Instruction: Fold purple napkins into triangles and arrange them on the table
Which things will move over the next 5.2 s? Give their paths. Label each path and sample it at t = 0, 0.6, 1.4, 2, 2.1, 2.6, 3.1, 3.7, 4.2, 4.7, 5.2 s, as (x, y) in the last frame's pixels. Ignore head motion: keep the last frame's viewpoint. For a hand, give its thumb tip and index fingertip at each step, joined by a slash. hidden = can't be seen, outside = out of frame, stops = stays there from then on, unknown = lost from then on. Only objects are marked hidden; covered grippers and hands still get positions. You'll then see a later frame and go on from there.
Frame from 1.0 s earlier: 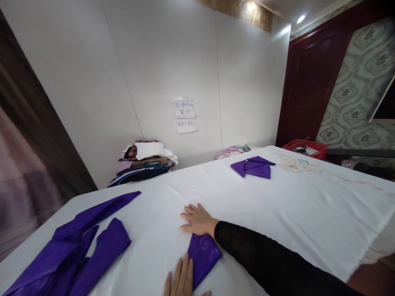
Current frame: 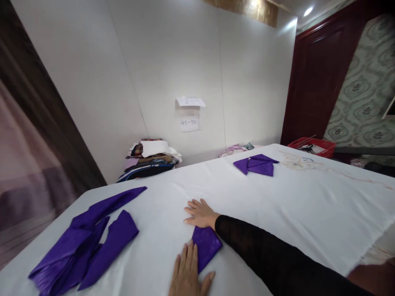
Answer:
left hand: (208, 271)/(196, 247) (206, 276)/(189, 250) (215, 291)/(195, 259) (221, 250)/(203, 231) (221, 253)/(203, 233) (221, 262)/(201, 239) (220, 262)/(201, 240) unknown

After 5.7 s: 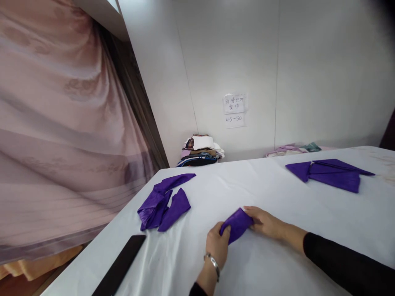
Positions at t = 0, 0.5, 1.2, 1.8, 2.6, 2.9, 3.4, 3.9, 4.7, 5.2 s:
purple napkin: (236, 224) (241, 225) (236, 236) (239, 225) (239, 225) (234, 228) stops
left hand: (229, 227)/(232, 229) (233, 229)/(229, 215) (239, 239)/(235, 217) (241, 241)/(231, 220) (244, 243)/(231, 222) (218, 252)/(215, 239) (214, 248)/(217, 246) (225, 244)/(220, 234) (218, 244)/(217, 241) (210, 248)/(214, 246)
right hand: (251, 225)/(244, 220) (254, 224)/(255, 226) (226, 232)/(221, 213) (246, 231)/(240, 212) stops

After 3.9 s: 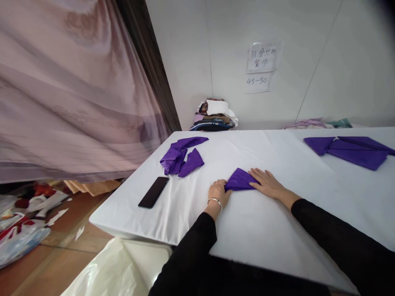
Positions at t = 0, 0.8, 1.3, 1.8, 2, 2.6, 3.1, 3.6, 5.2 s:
left hand: (230, 191)/(227, 184) (224, 190)/(224, 188) (218, 192)/(221, 191) (230, 189)/(227, 184) (227, 188)/(227, 185) (220, 189)/(226, 189) (220, 181)/(226, 181) (240, 182)/(236, 171) (240, 180)/(240, 170)

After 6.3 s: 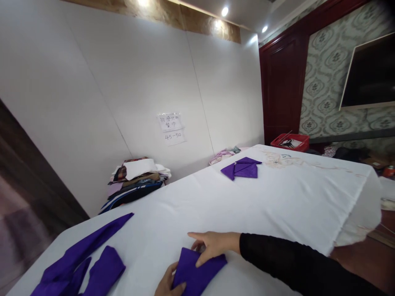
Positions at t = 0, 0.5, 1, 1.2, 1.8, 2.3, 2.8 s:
purple napkin: (196, 272) (207, 254) (224, 256) (223, 251) (225, 263) (226, 270) (223, 271)
right hand: (200, 271)/(189, 232) (209, 247)/(201, 234) (220, 237)/(213, 226) (220, 235)/(216, 231) (218, 240)/(212, 240) (217, 241)/(211, 244) (216, 245)/(215, 249)

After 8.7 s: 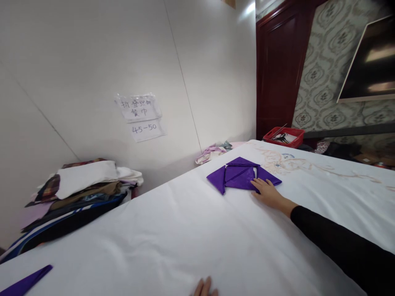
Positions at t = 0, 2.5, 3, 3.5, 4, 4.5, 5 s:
purple napkin: (267, 177) hidden hidden hidden (274, 194) stops

